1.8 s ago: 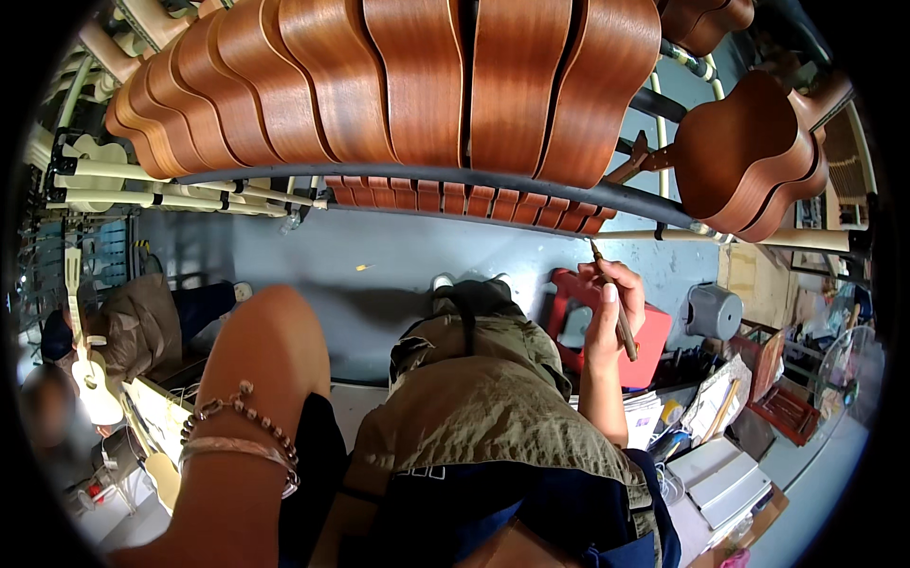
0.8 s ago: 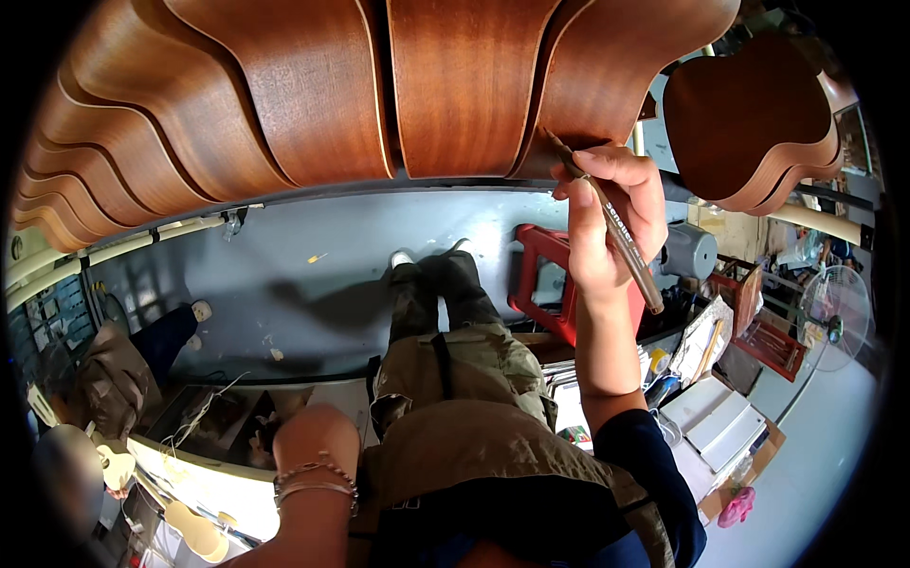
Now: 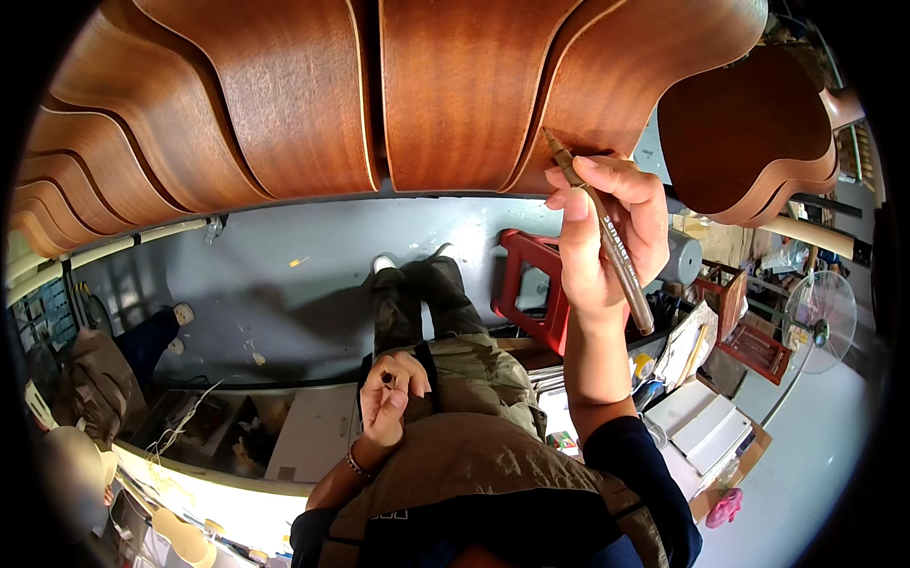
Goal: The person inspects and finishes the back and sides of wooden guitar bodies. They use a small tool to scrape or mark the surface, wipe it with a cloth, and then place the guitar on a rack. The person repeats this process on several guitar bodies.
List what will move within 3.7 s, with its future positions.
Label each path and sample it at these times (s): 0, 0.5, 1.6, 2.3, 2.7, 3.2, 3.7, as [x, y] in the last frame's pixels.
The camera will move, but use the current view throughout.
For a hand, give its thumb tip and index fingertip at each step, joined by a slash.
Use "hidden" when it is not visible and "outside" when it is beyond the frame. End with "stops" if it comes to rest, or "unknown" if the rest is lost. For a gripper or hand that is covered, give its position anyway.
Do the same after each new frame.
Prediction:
brown touch-up marker pen: [606, 231] [605, 232] [603, 242] [596, 250] [596, 240] [600, 240] [599, 249]
right hand: [566, 190]/[581, 165] [563, 187]/[583, 166] [561, 198]/[579, 179] [560, 202]/[574, 189] [557, 199]/[578, 179] [561, 197]/[581, 181] [558, 201]/[576, 187]

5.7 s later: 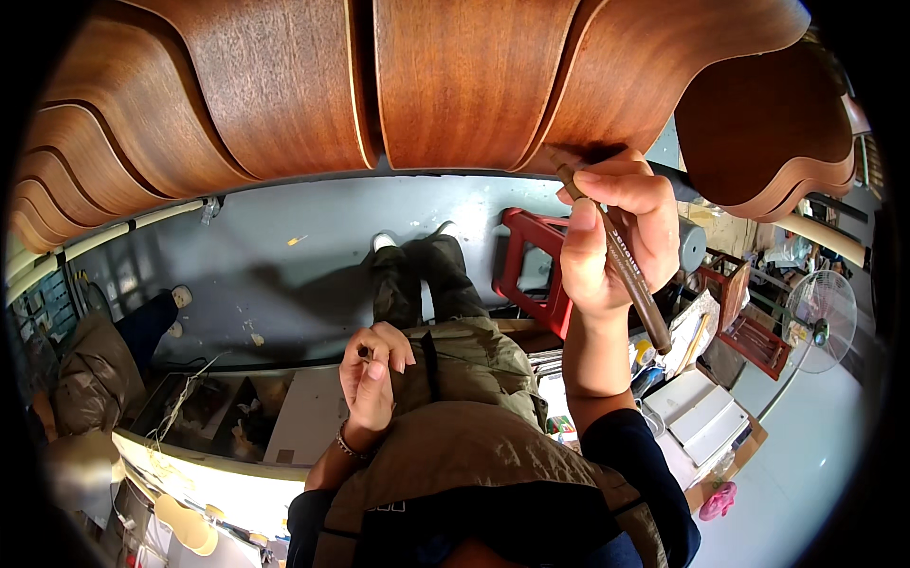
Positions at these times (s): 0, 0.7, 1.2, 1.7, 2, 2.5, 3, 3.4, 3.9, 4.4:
brown touch-up marker pen: [614, 248] [614, 251] [600, 257] [601, 256] [602, 257] [604, 258] [602, 258] [595, 260] stops
right hand: [576, 190]/[588, 183] [576, 190]/[588, 182] [566, 204]/[578, 199] [565, 199]/[575, 192] [565, 199]/[575, 192] [565, 201]/[574, 193] [560, 201]/[572, 195] [556, 206]/[568, 200] stops

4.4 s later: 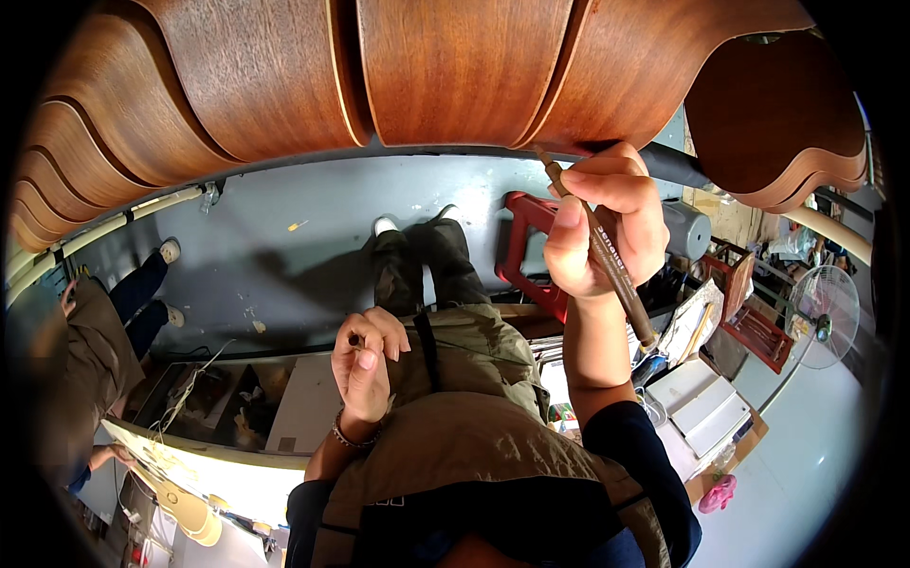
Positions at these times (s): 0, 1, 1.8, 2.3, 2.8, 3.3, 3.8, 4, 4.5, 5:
brown touch-up marker pen: [600, 244] [604, 247] [643, 415] [642, 536] [589, 474] [654, 380] [635, 413] [604, 428] [479, 482] [368, 483]
small brown marker cap: [354, 339] hidden [406, 341] [484, 395] [482, 397] hidden hidden hidden hidden hidden
right hand: [561, 182]/[572, 180] [564, 187]/[577, 181] [571, 315]/[587, 295] [674, 425]/[601, 419] [580, 395]/[529, 410] [652, 354]/[628, 330] [630, 397]/[621, 371] [599, 413]/[592, 388] [482, 441]/[482, 431] [359, 463]/[367, 473]

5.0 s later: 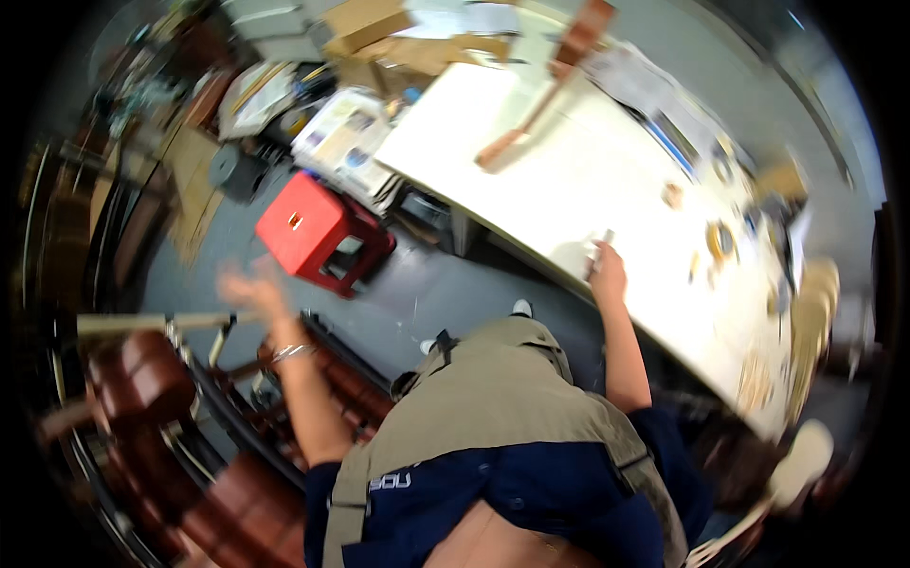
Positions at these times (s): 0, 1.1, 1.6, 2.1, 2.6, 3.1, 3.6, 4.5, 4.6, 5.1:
brown touch-up marker pen: [600, 253] [660, 235] stops
mahogany ukulele with taped fretboard: hidden [262, 332] [262, 331] [258, 303] [376, 289] [566, 245] [584, 238] [598, 256] [595, 249] [611, 217]
left hand: [265, 255]/[237, 258] [235, 341]/[231, 358] [241, 346]/[235, 354] [257, 312]/[254, 315] [155, 410]/[174, 399] [429, 246]/[437, 228] [481, 173]/[473, 156] [544, 152]/[531, 145] [547, 137]/[538, 132] [600, 55]/[608, 71]
right hand: [598, 261]/[602, 245] [506, 233]/[508, 225] [473, 245]/[472, 242] [473, 260]/[470, 257] [502, 250]/[500, 230] [654, 244]/[617, 237] [668, 245]/[634, 248] [696, 283]/[694, 285] [698, 287]/[695, 282] [684, 279]/[691, 285]

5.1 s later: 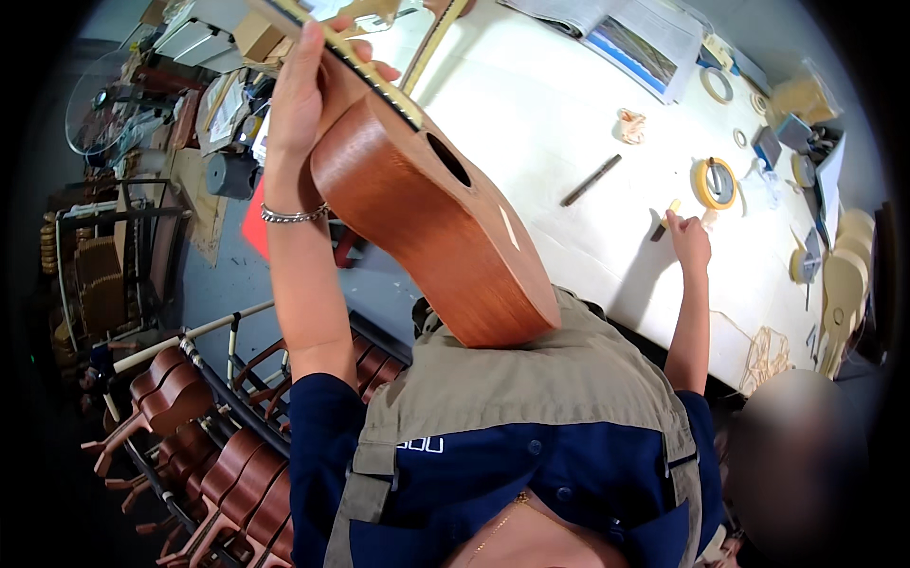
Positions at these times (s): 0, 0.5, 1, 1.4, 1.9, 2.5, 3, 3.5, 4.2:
mahogany ukulele with taped fretboard: [419, 206] [437, 210] [449, 203] [455, 202] [456, 203] [454, 208] [457, 207] [453, 210] [408, 208]
scraper blade with yellow taped handle: [665, 220] [664, 179] [586, 170] [573, 165] [572, 197] [594, 187] [588, 168] [572, 194] [647, 201]
left hand: [303, 33]/[356, 24] [375, 16]/[417, 23] outside/[436, 5] outside/[444, 1] outside/[448, 4] outside/[446, 2] outside/[451, 1] outside/[446, 6] [308, 47]/[354, 40]
right hand: [666, 219]/[678, 224] [650, 175]/[653, 181] [518, 146]/[530, 130] [509, 146]/[524, 127] [521, 167]/[526, 159] [526, 161]/[543, 152] [522, 138]/[529, 124] [521, 161]/[526, 151] [633, 206]/[645, 187]

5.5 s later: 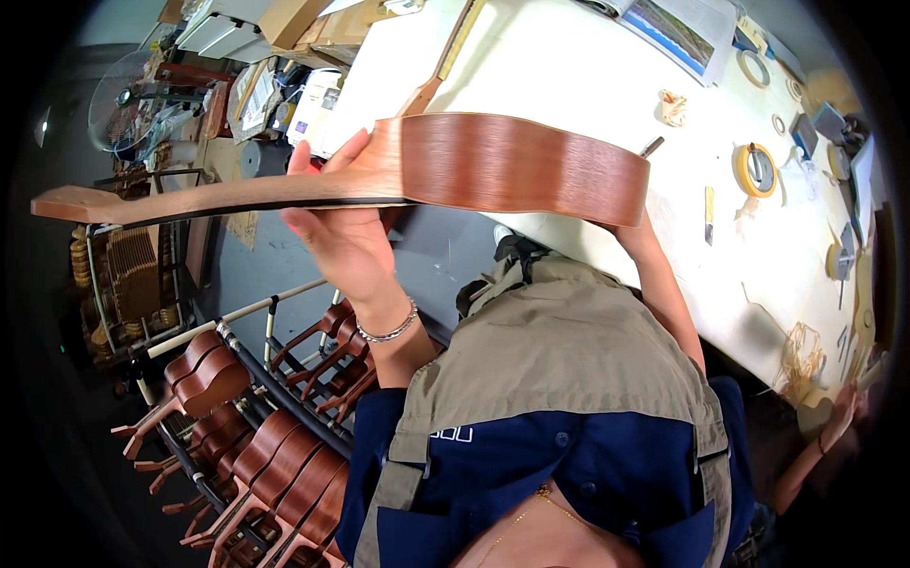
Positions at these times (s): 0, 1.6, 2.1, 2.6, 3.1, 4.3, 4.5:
brown touch-up marker pen: [651, 148] [666, 112] [637, 96] [682, 243] [654, 242] [652, 227] [652, 230]
mahogany ukulele with taped fretboard: [462, 168] [530, 162] [525, 171] [511, 179] [523, 177] [529, 182] [529, 186]
left hand: [277, 217]/[304, 143] [486, 20]/outside [504, 30]/[500, 47] outside/[427, 2] outside outside outside
right hand: [589, 199]/[592, 172] [676, 76]/[634, 94] [604, 52]/[569, 84] [644, 228]/[636, 189] [602, 215]/[608, 184] [593, 193]/[598, 171] [593, 196]/[597, 176]

